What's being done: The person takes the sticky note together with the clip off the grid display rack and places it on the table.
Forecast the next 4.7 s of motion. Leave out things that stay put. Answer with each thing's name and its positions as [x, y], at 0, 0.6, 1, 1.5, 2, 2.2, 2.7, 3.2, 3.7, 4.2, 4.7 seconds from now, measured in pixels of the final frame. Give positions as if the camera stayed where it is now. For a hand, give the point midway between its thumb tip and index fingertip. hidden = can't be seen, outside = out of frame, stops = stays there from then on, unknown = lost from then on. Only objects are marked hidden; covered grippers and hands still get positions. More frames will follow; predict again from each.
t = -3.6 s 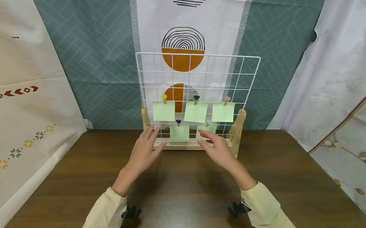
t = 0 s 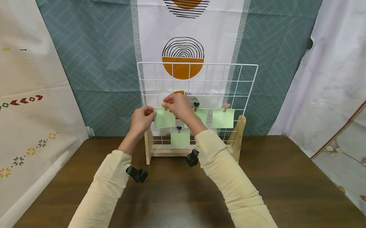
light green sticky note: [165, 119] [165, 119] [164, 120] [163, 121] [164, 128] [166, 135] [160, 146] [155, 154] [146, 160] [136, 168] [130, 172]
yellow heart clip: [165, 106] [165, 103] [166, 101] [169, 102] [173, 114] [177, 119] [187, 129] [199, 139] [215, 145] [227, 159] [241, 165]
left hand: [153, 112] [153, 112] [153, 112] [150, 115] [151, 123] [152, 129] [148, 139] [144, 146] [136, 152] [125, 161] [118, 166]
right hand: [161, 104] [162, 101] [163, 99] [165, 102] [170, 113] [173, 116] [185, 127] [197, 138] [212, 144] [225, 157] [238, 163]

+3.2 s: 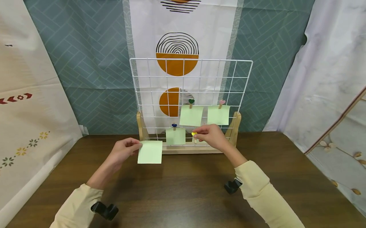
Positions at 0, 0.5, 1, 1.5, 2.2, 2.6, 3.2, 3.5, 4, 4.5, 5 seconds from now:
light green sticky note: [150, 152] [141, 158] [130, 167] [125, 171] [115, 174] stops
yellow heart clip: [194, 136] [210, 142] [223, 156] [236, 161] [244, 162] stops
left hand: [139, 144] [130, 151] [120, 160] [112, 165] [106, 165] [106, 167] [108, 169] [108, 168] [108, 164] [113, 158] [128, 155]
right hand: [192, 135] [208, 141] [221, 154] [234, 160] [242, 162] [241, 162] [241, 161] [241, 161] [243, 155] [238, 146] [232, 140]

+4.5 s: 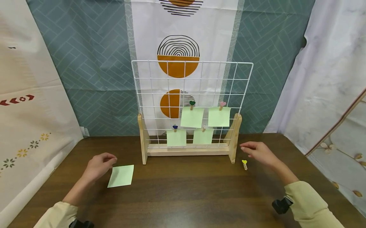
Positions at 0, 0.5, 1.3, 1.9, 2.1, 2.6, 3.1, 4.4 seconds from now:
left hand: [114, 160] [129, 157] [151, 147] [166, 136] [170, 132] [175, 119] [179, 113] [183, 114]
right hand: [239, 148] [233, 142] [224, 130] [213, 123] [211, 119] [204, 110] [197, 104] [190, 100]

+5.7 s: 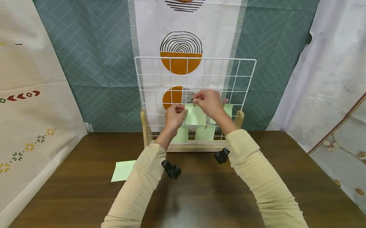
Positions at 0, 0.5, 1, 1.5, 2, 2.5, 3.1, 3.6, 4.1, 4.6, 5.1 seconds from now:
light green sticky note: [196, 115] [194, 116] [190, 119] [186, 127] [184, 139] [169, 151] [156, 162] [152, 165] [148, 168] stops
dark green heart clip: [194, 101] [196, 100] [199, 104] [204, 112] [211, 120] [219, 130] [232, 141] [242, 149] [251, 154] [253, 159] [252, 161]
left hand: [184, 109] [183, 112] [179, 117] [174, 124] [172, 134] [156, 148] [145, 158] [141, 162] [138, 164] [136, 164] [135, 165]
right hand: [192, 100] [194, 99] [197, 103] [202, 110] [210, 119] [218, 131] [231, 139] [241, 146] [249, 152] [251, 157] [251, 160]

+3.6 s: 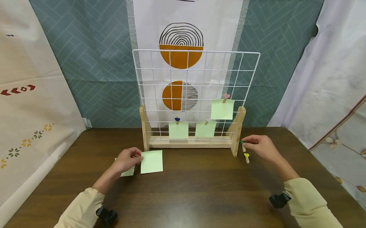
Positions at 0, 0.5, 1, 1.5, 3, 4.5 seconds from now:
dark green heart clip: [243, 145] [252, 150] [254, 155] [253, 157] [255, 158] [258, 159]
left hand: [140, 158] [138, 160] [135, 160] [134, 161] [131, 156] [169, 137]
right hand: [242, 142] [250, 148] [251, 154] [251, 156] [253, 153] [241, 126]

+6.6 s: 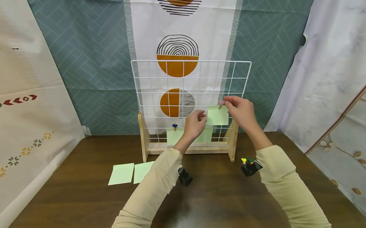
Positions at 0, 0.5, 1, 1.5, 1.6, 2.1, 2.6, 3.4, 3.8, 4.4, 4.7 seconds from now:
light green sticky note: [218, 116] [219, 116] [218, 115] [218, 115] [218, 115] [218, 114] [220, 117] [206, 127] [198, 129] [183, 140] [178, 148]
pink heart clip: [221, 104] [220, 104] [220, 104] [220, 104] [220, 104] [220, 104] [220, 102] [220, 105] [220, 109] [223, 118] [226, 121]
left hand: [203, 115] [208, 112] [208, 110] [208, 108] [208, 108] [207, 108] [207, 110] [194, 119] [186, 122] [171, 132] [166, 141]
right hand: [224, 100] [219, 100] [217, 100] [217, 102] [218, 102] [218, 102] [218, 100] [217, 103] [217, 108] [221, 116] [224, 120]

